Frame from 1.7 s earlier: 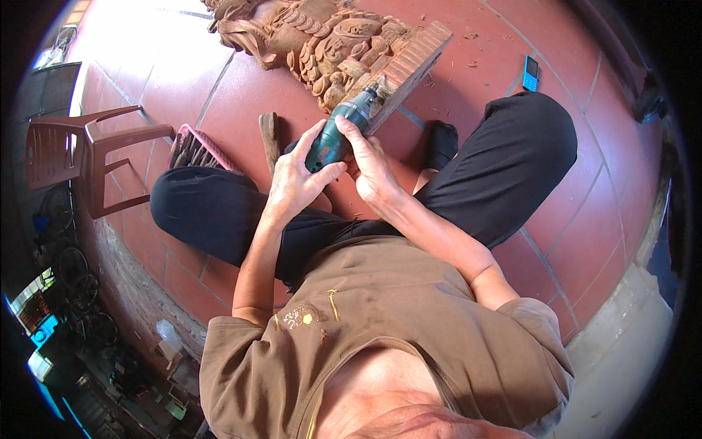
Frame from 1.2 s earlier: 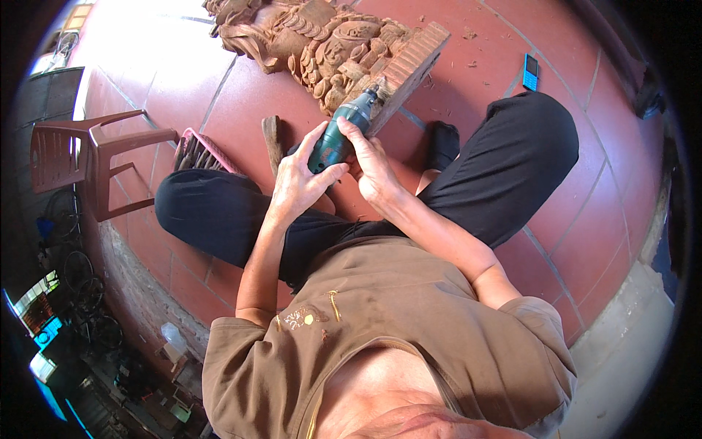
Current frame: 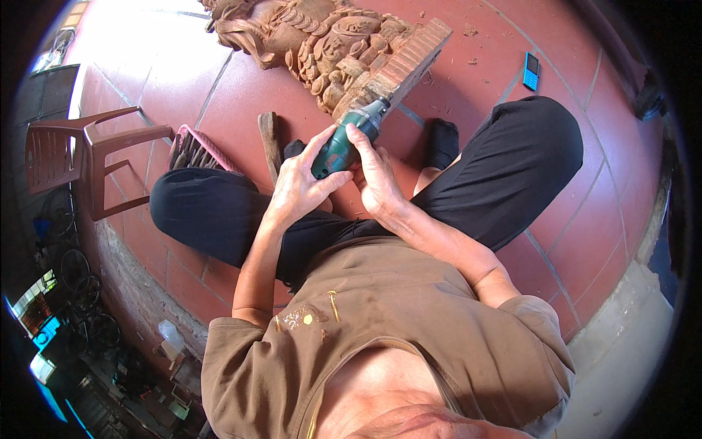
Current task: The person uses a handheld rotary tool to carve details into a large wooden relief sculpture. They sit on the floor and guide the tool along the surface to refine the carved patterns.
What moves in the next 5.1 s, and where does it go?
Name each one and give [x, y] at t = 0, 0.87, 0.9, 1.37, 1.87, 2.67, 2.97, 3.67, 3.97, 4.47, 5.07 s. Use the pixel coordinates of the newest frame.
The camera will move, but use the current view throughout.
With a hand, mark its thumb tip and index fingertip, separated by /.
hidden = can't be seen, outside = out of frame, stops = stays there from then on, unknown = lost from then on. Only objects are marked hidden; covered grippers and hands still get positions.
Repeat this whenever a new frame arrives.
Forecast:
right hand: [355, 127]/[343, 136] [354, 129]/[347, 138] [355, 129]/[347, 137] [354, 125]/[346, 134] [345, 121]/[340, 129] [354, 129]/[342, 135] [346, 121]/[341, 127] [347, 115]/[339, 130] [354, 116]/[344, 128] [353, 114]/[343, 126] [343, 110]/[334, 126]

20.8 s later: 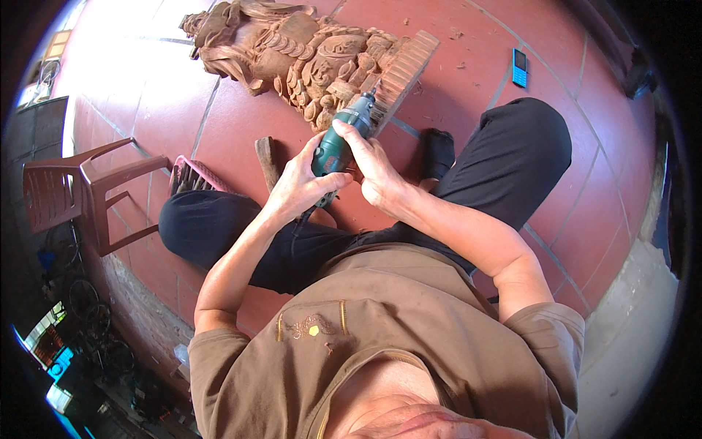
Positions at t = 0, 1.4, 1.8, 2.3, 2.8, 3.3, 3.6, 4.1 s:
teal handheld rotary tool: [338, 142] [338, 148] [346, 145] [355, 146] [354, 142] [346, 140] [342, 138] [352, 142]
left hand: [349, 178]/[331, 136] [350, 184]/[331, 141] [355, 183]/[337, 137] [362, 186]/[345, 141] [363, 181]/[345, 136] [357, 176]/[337, 132] [354, 174]/[334, 128] [362, 179]/[344, 132]
right hand: [341, 123]/[336, 135] [343, 127]/[335, 140] [350, 126]/[341, 138] [360, 130]/[351, 140] [360, 125]/[351, 135] [349, 120]/[343, 131] [345, 119]/[340, 130] [358, 123]/[349, 134]

